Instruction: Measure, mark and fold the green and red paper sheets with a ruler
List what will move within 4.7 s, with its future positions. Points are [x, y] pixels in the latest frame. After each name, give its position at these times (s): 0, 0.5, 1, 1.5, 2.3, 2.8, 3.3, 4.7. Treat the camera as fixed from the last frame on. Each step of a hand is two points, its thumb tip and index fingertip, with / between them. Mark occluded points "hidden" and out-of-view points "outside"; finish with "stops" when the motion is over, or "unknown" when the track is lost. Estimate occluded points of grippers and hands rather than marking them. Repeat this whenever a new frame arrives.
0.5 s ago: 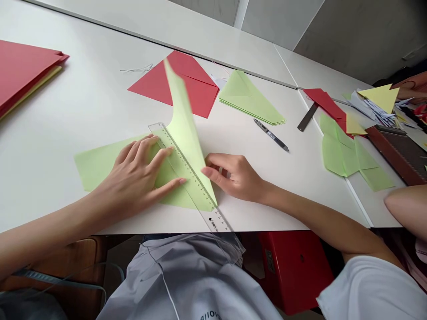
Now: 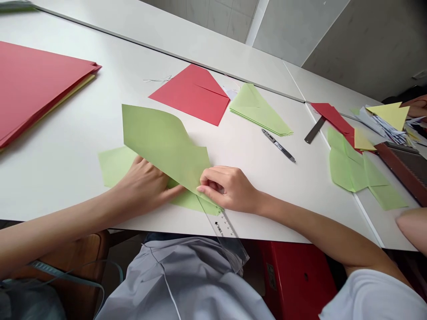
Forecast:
light green paper sheet: [170, 158] [168, 161] [166, 165] [162, 166] [160, 176] [162, 173] [167, 171] [156, 177]
clear plastic ruler: [215, 220] [216, 219] [212, 218] [210, 221] [210, 223] [212, 223] [213, 224] [201, 221]
left hand: [187, 179]/[181, 174] [187, 179]/[190, 168] [184, 183]/[187, 174] [174, 179]/[181, 176] [149, 211]/[158, 177] [158, 208]/[166, 179] [156, 201]/[169, 178] [147, 205]/[157, 185]
right hand: [200, 187]/[211, 194] [206, 198]/[204, 193] [206, 201]/[194, 171] [202, 209]/[185, 182] [201, 214]/[183, 189] [203, 212]/[184, 190] [213, 247]/[204, 194] unknown

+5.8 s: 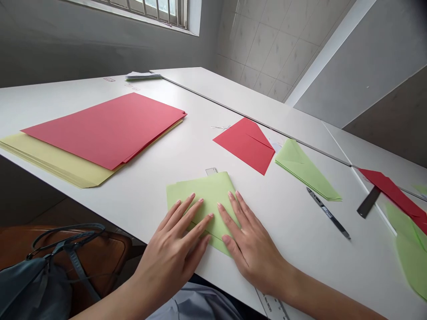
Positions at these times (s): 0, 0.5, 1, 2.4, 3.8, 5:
light green paper sheet: [207, 203] [205, 206] [206, 207] [220, 205] [226, 215] [247, 187]
clear plastic ruler: [269, 300] [269, 300] [269, 300] [281, 285] [385, 305] [315, 213]
left hand: [209, 239]/[215, 217] [198, 264]/[213, 240] [194, 276]/[209, 242] [209, 265]/[224, 234] [207, 261]/[221, 231] [229, 224]/[247, 205]
right hand: [223, 238]/[217, 206] [225, 241]/[209, 218] [225, 243]/[208, 220] [292, 318]/[285, 266] outside [286, 238]/[277, 210]

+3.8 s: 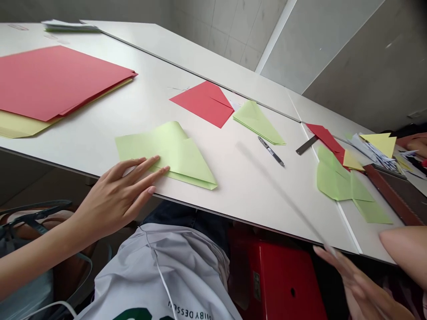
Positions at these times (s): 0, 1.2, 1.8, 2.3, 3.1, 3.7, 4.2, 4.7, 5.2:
light green paper sheet: [170, 156] [191, 135] [190, 135] [183, 134] [178, 135] [179, 135] [185, 142] [187, 141] [182, 142]
clear plastic ruler: [284, 194] [253, 151] stops
left hand: [153, 190]/[168, 169] [173, 162]/[191, 148] [174, 161]/[192, 149] [178, 177]/[188, 149] [174, 178]/[182, 150] [170, 160]/[182, 140] [193, 151]/[206, 131] [190, 150]/[203, 133] [191, 153]/[204, 135]
right hand: [323, 279]/[329, 252] [226, 170]/[220, 151] [221, 178]/[218, 156] [223, 160]/[205, 140] [203, 157]/[205, 137] [203, 157]/[201, 138] [202, 158]/[199, 139] [201, 158]/[206, 136] [201, 160]/[202, 137]

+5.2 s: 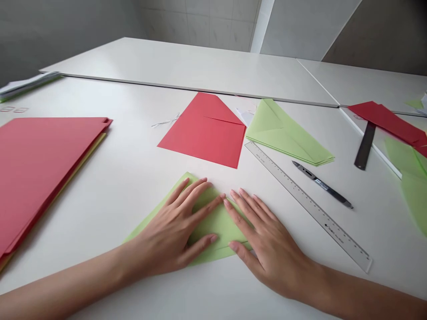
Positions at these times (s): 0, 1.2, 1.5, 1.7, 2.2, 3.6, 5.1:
light green paper sheet: [197, 224] [195, 292] [203, 315] outside outside [295, 284] [286, 291]
left hand: [214, 237]/[226, 199] [212, 239]/[209, 223] [211, 238]/[221, 214] [219, 237]/[206, 249] [223, 234]/[214, 250] [230, 227]/[219, 224] [219, 221]/[226, 222]
right hand: [232, 242]/[223, 204] [236, 204]/[244, 219] [228, 214]/[241, 224] [223, 228]/[236, 232] [217, 236]/[234, 244] [228, 214]/[230, 221] [232, 222]/[238, 231]

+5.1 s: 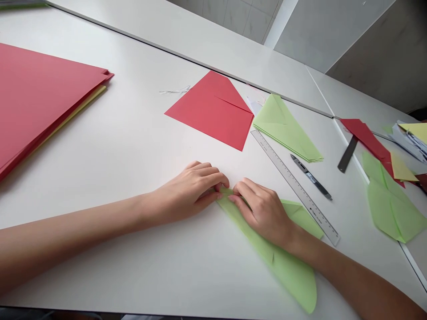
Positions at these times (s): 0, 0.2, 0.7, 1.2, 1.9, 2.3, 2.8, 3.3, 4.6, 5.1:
light green paper sheet: [277, 249] [278, 249] [275, 249] [275, 250] [276, 247] [277, 240] [274, 236] [274, 227] [279, 228] [273, 232]
left hand: [221, 191]/[226, 194] [220, 189]/[226, 194] [214, 183]/[226, 192] [223, 192]/[225, 192] [219, 184]/[223, 193] [236, 192]/[228, 188] [228, 186]/[227, 188] [227, 187]/[229, 187] [223, 181]/[252, 194] [228, 224]/[234, 215]
right hand: [233, 193]/[236, 203] [234, 194]/[237, 204] [235, 194]/[237, 204] [234, 194]/[237, 204] [235, 194]/[238, 204] [234, 188]/[233, 191] [262, 194]/[264, 202] [290, 199]/[296, 207] [303, 202]/[307, 211] [303, 223]/[275, 205]

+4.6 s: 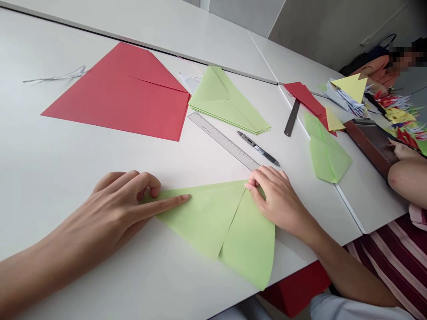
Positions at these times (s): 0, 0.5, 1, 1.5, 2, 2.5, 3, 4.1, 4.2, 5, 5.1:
light green paper sheet: [225, 224] [220, 231] [217, 233] [213, 231] [211, 235] [213, 232] [217, 228] [219, 232] [218, 231] [216, 226] [214, 228]
left hand: [147, 196]/[188, 199] [165, 244]/[179, 227] [179, 256]/[183, 231] [185, 265]/[199, 215] [184, 269]/[200, 221] [182, 262]/[212, 225] [187, 254]/[214, 219] [196, 275]/[233, 260] [197, 276]/[234, 263] [190, 282]/[226, 258] [190, 282]/[226, 257]
right hand: [251, 184]/[256, 193] [251, 207]/[219, 200] [236, 224]/[219, 204] [229, 242]/[213, 215] [230, 244]/[212, 219] [227, 235]/[217, 199] [230, 229]/[223, 205] unknown

